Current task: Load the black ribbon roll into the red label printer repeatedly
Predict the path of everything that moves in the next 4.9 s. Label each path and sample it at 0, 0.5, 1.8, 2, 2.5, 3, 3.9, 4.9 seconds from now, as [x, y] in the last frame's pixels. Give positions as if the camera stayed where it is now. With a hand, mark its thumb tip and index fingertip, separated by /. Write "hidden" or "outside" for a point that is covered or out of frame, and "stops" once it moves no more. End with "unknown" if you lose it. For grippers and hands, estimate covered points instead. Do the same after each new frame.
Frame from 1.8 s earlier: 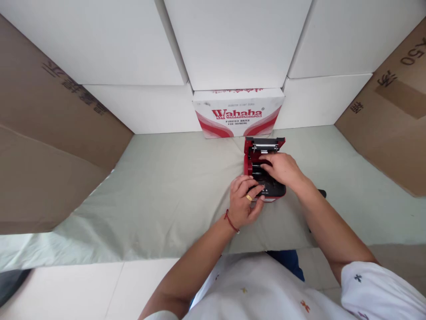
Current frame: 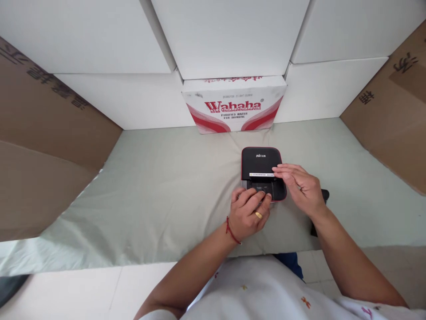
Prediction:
black ribbon roll: [259, 170] [259, 170] [259, 170] [259, 170] [257, 167] [257, 171] [295, 193] [290, 220]
black ribbon roll: [324, 196] [324, 196] [324, 196] [324, 196] [324, 196] [324, 196] [324, 196] [303, 188]
left hand: [266, 204]/[275, 197] [267, 205]/[274, 200] [245, 177]/[231, 156] [245, 178]/[235, 159] [245, 181]/[241, 165] [243, 176]/[239, 168] stops
right hand: [282, 178]/[270, 177] [263, 183]/[257, 186] [276, 206]/[266, 194] [277, 204]/[265, 196] [266, 168]/[263, 165] [266, 168]/[262, 166] [299, 189]/[297, 182] [307, 195]/[294, 183]

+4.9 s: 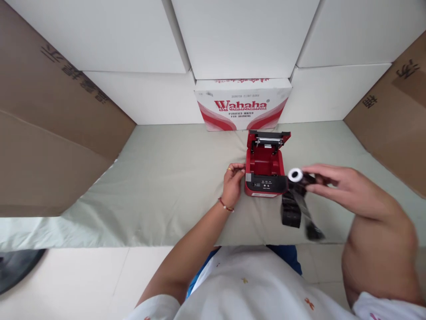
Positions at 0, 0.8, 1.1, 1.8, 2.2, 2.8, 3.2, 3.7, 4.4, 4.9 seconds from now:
black ribbon roll: [303, 180] [261, 165] [262, 165] hidden hidden hidden hidden hidden hidden [260, 167]
left hand: [245, 170]/[242, 166] [268, 195]/[270, 184] [271, 198]/[275, 186] [272, 197]/[279, 188] [272, 197]/[279, 189] [272, 197]/[280, 188] [262, 194]/[271, 182] [249, 176]/[242, 156] [249, 177]/[239, 151] [246, 171]/[242, 160]
right hand: [306, 186]/[294, 177] [267, 161]/[263, 156] [285, 135]/[281, 136] [283, 166]/[275, 154] [279, 179]/[272, 170] [278, 177]/[270, 180] [285, 191]/[267, 183] [287, 198]/[270, 187] [286, 194]/[269, 191] [274, 168]/[264, 166]

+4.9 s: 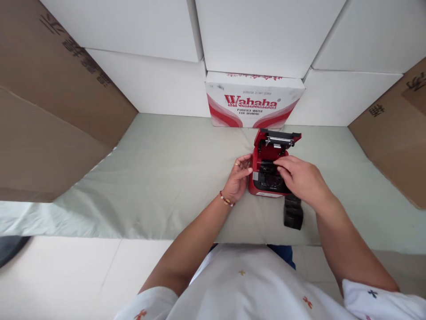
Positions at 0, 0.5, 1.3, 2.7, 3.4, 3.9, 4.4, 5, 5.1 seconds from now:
black ribbon roll: [293, 210] [293, 210] [293, 210] [315, 201] [271, 165] stops
black ribbon roll: [268, 167] [266, 165] [266, 165] hidden [331, 194] stops
right hand: [281, 169]/[271, 166] [273, 168]/[271, 164] [272, 166]/[269, 161] [316, 205]/[308, 196] [276, 165]/[272, 158] [272, 163]/[267, 156] [293, 138]/[291, 126] [285, 182]/[279, 171] [279, 185]/[278, 172]

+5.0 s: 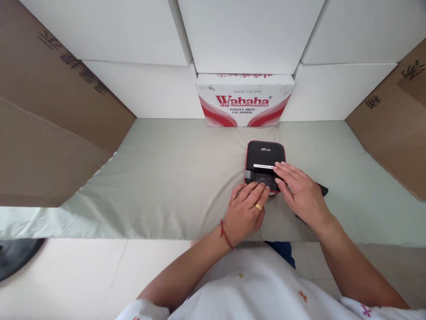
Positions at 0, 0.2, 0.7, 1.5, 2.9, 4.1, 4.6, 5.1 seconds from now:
black ribbon roll: [262, 164] [262, 164] [262, 164] [262, 164] [262, 164] [278, 166] [288, 213] [288, 213]
black ribbon roll: [323, 189] [323, 189] [323, 189] [323, 189] [323, 189] [323, 189] [312, 195] [339, 204]
left hand: [261, 204]/[272, 188] [261, 203]/[272, 190] [254, 156]/[247, 143] [235, 168]/[231, 164] [251, 175]/[246, 152] [248, 173]/[246, 156] stops
right hand: [277, 178]/[270, 168] [271, 182]/[271, 169] [270, 184]/[268, 167] [254, 194]/[262, 170] [274, 193]/[266, 189] [280, 170]/[280, 162] [309, 181]/[308, 175] [338, 208]/[327, 195]

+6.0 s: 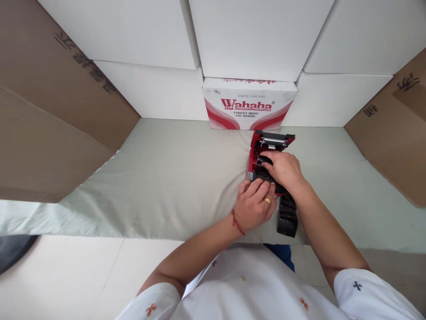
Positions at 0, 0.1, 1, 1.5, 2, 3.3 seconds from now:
left hand: [273, 197]/[280, 185] [274, 198]/[282, 185] [275, 204]/[281, 187] [275, 208]/[275, 200] [272, 208]/[275, 190] [250, 177]/[241, 148]
right hand: [264, 161]/[259, 154] [265, 162]/[259, 154] [292, 176]/[278, 168] [283, 182]/[275, 174] [287, 177]/[273, 168] [288, 197]/[267, 192]

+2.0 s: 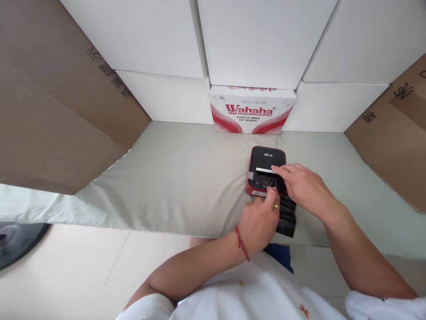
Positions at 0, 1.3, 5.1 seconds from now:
black ribbon roll: [287, 215] [287, 215] [263, 164]
left hand: [271, 207]/[274, 190] [250, 177]/[243, 150] unknown
right hand: [285, 178]/[272, 170] [286, 197]/[266, 191] [262, 167]/[256, 160]

